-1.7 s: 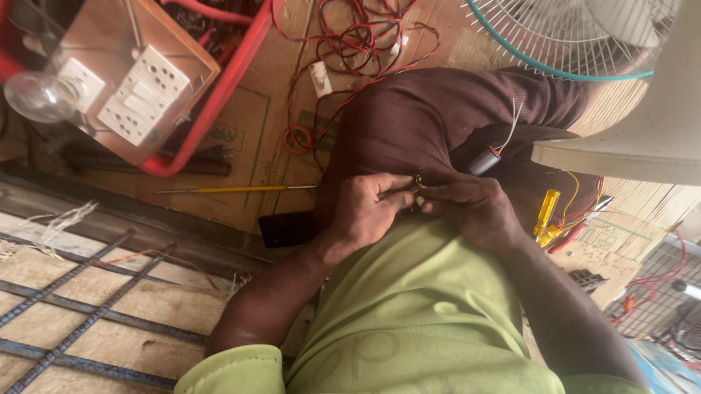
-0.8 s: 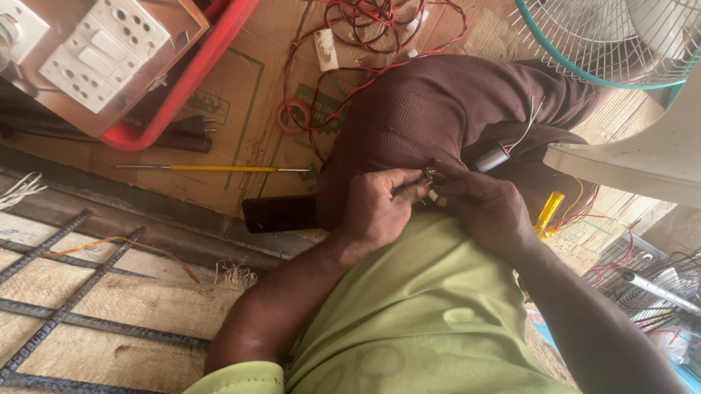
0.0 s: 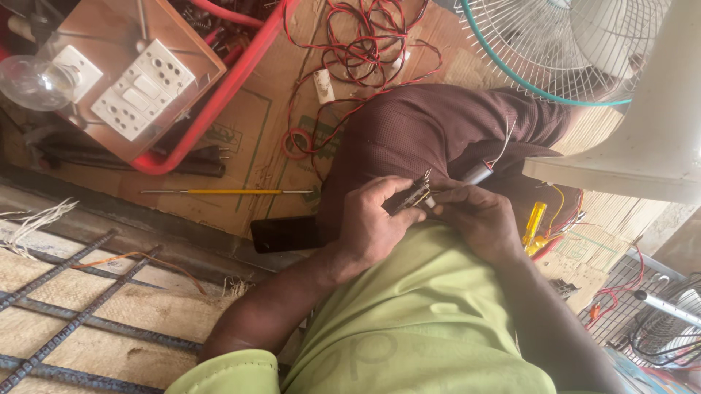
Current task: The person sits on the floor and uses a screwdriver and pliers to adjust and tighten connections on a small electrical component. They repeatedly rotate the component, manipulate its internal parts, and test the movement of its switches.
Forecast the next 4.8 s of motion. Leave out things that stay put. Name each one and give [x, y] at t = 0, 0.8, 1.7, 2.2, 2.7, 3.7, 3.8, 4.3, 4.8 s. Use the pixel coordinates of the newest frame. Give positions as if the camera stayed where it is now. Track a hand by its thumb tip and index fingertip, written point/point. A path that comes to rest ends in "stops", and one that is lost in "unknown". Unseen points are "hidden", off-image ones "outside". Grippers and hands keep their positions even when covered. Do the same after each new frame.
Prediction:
push-button fan speed switch: [415, 195] [408, 158] [511, 26] [509, 45] [508, 64] [510, 61] [511, 60] [512, 58] [519, 44]
white table fan with teal-rimmed grille: [652, 98] [662, 72] [694, 47] stops
left hand: [423, 213]/[410, 181] [411, 168]/[414, 152] [522, 5]/[519, 7] [510, 36]/[498, 47] [504, 77]/[493, 64] [504, 72]/[494, 66] [505, 71]/[494, 65] [505, 71]/[494, 65] [511, 59]/[500, 51]
right hand: [438, 210]/[435, 202] [646, 195]/[632, 184] [657, 81]/[658, 78] [523, 40]/[523, 35] [529, 66]/[528, 69] [527, 60]/[527, 63] [528, 57]/[528, 60] [528, 49]/[525, 54] [531, 27]/[529, 33]

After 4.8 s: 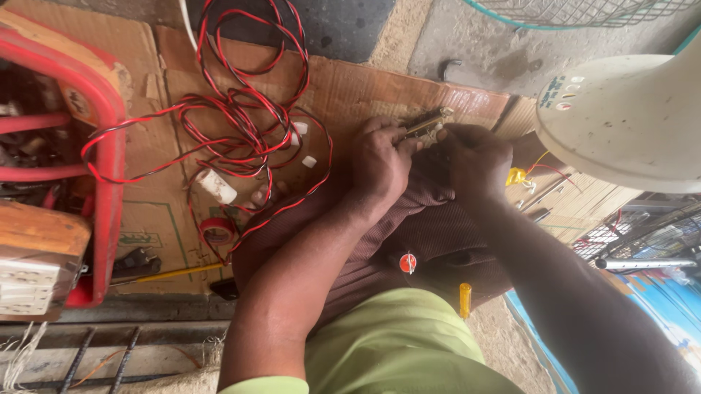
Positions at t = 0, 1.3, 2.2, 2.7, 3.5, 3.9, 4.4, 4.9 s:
push-button fan speed switch: [427, 125] [462, 210] [503, 290] [504, 314] [491, 318] [486, 317] [461, 333] [482, 327]
left hand: [421, 136]/[409, 124] [451, 241]/[440, 239] [472, 333]/[478, 350] [482, 359]/[494, 367] [458, 342]/[467, 342] [454, 345]/[463, 343] [461, 377]/[463, 322] [503, 384]/[513, 344]
right hand: [434, 117]/[437, 112] [474, 218]/[491, 185] [501, 282]/[546, 245] [509, 316]/[532, 257] [508, 328]/[532, 280] [493, 336]/[525, 278] [484, 344]/[502, 301] [519, 321]/[497, 283]

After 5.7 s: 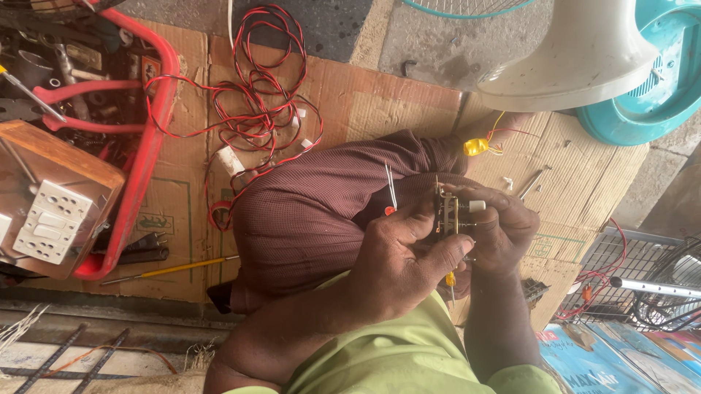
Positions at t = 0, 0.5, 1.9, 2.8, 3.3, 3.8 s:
push-button fan speed switch: [448, 213] [434, 191] [442, 249] [482, 274] [483, 266] [489, 261]
left hand: [465, 245]/[475, 203] [452, 216]/[449, 173] [451, 267]/[445, 244] [490, 282]/[488, 275] [483, 276]/[476, 263] [487, 270]/[486, 261]
right hand: [486, 213]/[466, 195] [494, 190]/[450, 171] [548, 210]/[460, 217] [538, 244]/[490, 254] [544, 229]/[493, 246] [554, 225]/[501, 245]

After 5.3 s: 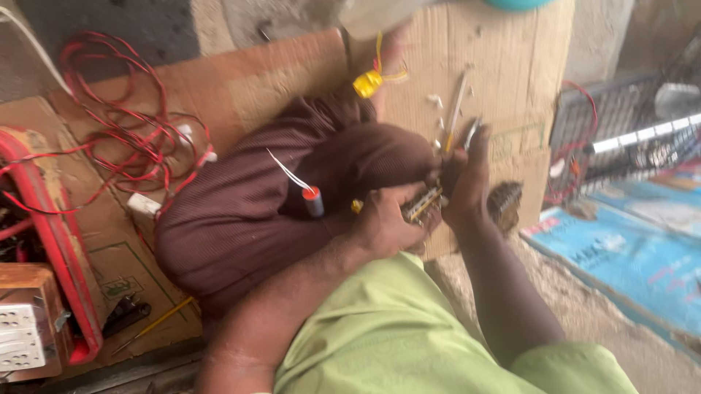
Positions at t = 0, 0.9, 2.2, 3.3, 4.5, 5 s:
push-button fan speed switch: [423, 205] [428, 212] [398, 185] [403, 197] [416, 206] [418, 196]
small white button cap: hidden hidden hidden [418, 203] [433, 212] [428, 208]
left hand: [434, 224]/[432, 200] [437, 232]/[436, 192] [399, 201]/[391, 180] [407, 212]/[399, 196] [419, 218]/[414, 192] [414, 208]/[418, 188]
right hand: [494, 123]/[439, 148] [515, 157]/[437, 175] [450, 131]/[446, 123] [422, 212]/[426, 205] [439, 227]/[440, 215] [436, 215]/[441, 196]

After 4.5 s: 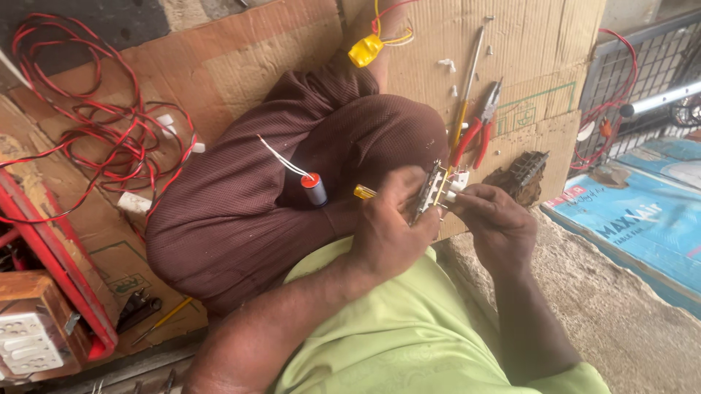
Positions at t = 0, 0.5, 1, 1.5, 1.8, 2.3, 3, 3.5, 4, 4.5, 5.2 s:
push-button fan speed switch: [432, 190] [434, 178] [432, 172] [430, 170] [430, 169] [429, 185] [430, 188] [428, 192] [429, 194] [413, 213] [368, 217]
small white button cap: [451, 195] [445, 190] [440, 184] [437, 180] [436, 179] [446, 186] [447, 193] [439, 200] [434, 204] [435, 210] [383, 224]
left hand: [436, 207]/[429, 176] [429, 193]/[433, 170] [428, 187]/[427, 165] [426, 184]/[427, 164] [427, 183]/[429, 162] [433, 213]/[437, 172] [439, 214]/[438, 173] [422, 213]/[428, 184] [415, 211]/[426, 193] [434, 237]/[424, 186] [374, 228]/[370, 202]
right hand: [459, 210]/[459, 198] [455, 198]/[460, 176] [448, 189]/[449, 168] [444, 185]/[446, 157] [444, 184]/[446, 158] [453, 200]/[450, 163] [457, 203]/[452, 167] [456, 201]/[452, 177] [454, 204]/[452, 187] [439, 219]/[431, 203] [393, 218]/[386, 204]

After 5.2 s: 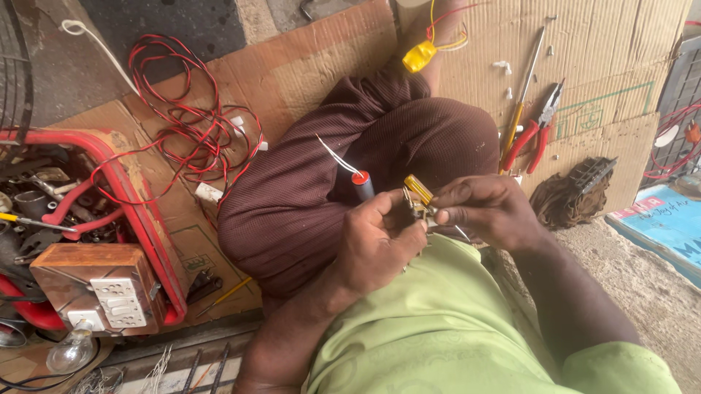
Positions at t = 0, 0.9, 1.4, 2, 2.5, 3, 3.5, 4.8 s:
push-button fan speed switch: [416, 213] [389, 236] [387, 239] [393, 234] [392, 234] [391, 238] [399, 240] [395, 248]
small white button cap: [430, 221] [430, 229] [426, 231] [423, 238] [422, 240] [421, 245] [426, 245] [418, 255]
left hand: [421, 224]/[419, 199] [402, 249]/[378, 195] [407, 265]/[360, 192] [410, 264]/[356, 185] [403, 260]/[354, 186] [402, 265]/[355, 189] [411, 266]/[361, 196] [406, 277]/[378, 218]
right hand: [441, 216]/[433, 202] [441, 228]/[431, 223] [438, 231]/[426, 225] [435, 237]/[425, 234] [435, 241]/[424, 235] [434, 245]/[427, 241] [436, 243]/[429, 240] [432, 257]/[423, 251]

